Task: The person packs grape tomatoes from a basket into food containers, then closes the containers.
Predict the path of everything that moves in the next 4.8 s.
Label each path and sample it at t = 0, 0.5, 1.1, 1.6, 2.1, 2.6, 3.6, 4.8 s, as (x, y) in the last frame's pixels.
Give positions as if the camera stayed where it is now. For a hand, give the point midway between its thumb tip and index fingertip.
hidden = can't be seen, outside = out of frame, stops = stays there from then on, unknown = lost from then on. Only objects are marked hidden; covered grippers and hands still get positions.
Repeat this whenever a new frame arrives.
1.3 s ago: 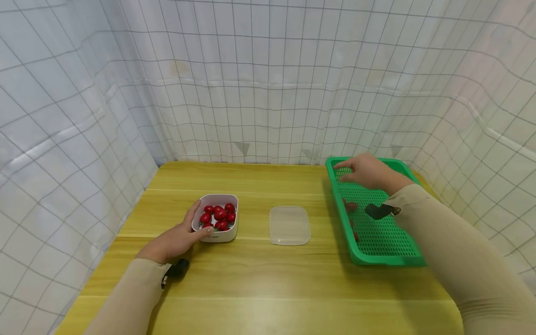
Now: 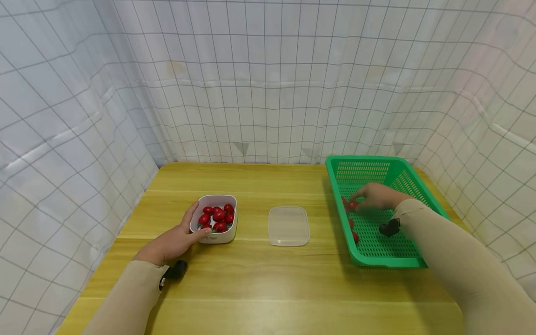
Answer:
red grape tomato: (353, 205) (353, 206) (353, 206) (353, 206) (353, 206) (354, 206) (303, 169) (220, 204)
right hand: (342, 207) (344, 207) (344, 207) (344, 207) (344, 207) (344, 207) (293, 173) (208, 207)

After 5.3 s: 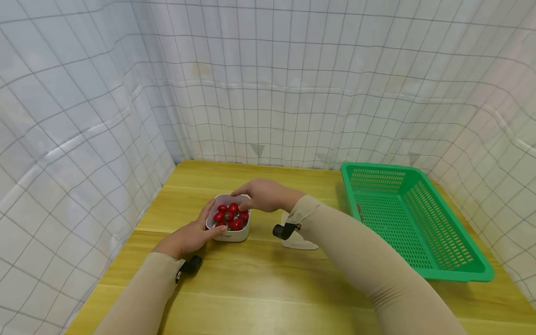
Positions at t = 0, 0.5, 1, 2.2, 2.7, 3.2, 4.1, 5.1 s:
right hand: (227, 203) (246, 182) (317, 164) (345, 206) stops

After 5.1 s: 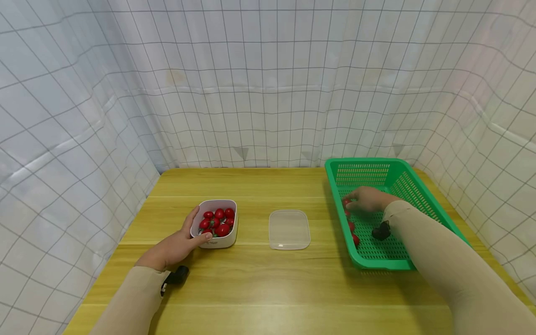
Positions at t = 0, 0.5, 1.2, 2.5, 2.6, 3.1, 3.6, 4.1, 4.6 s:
red grape tomato: (346, 202) (346, 202) (346, 202) (267, 175) (256, 181) (221, 203) (215, 208) (212, 210) (202, 226)
right hand: (335, 203) (336, 204) (335, 204) (255, 180) (245, 185) (210, 206) (204, 211) (201, 213) (200, 214)

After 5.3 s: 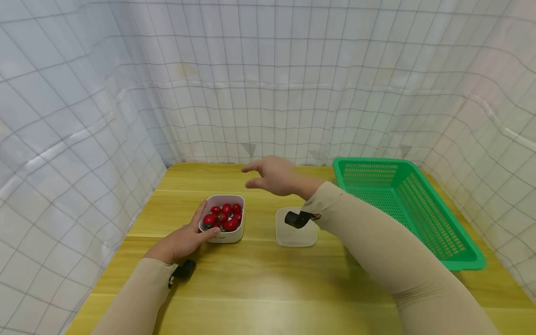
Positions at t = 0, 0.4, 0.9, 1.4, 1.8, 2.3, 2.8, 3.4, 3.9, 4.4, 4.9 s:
right hand: (235, 179) (303, 171) (347, 201) (344, 211) stops

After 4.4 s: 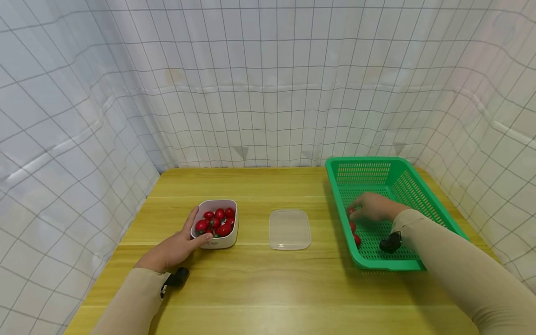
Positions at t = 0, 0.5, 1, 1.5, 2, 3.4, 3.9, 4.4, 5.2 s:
red grape tomato: (350, 212) (351, 212) (352, 213) (354, 197) (329, 174) (222, 206) (218, 209) (218, 212) (222, 219)

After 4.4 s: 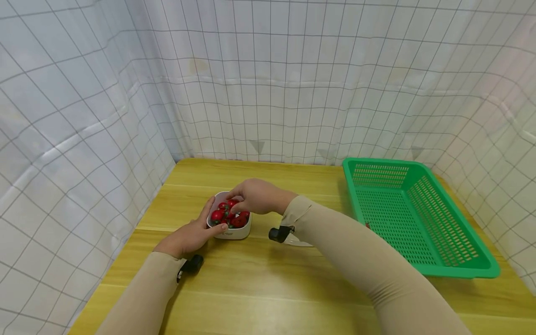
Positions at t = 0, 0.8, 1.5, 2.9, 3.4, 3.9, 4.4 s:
right hand: (220, 207) (240, 190) (352, 200) (353, 224) stops

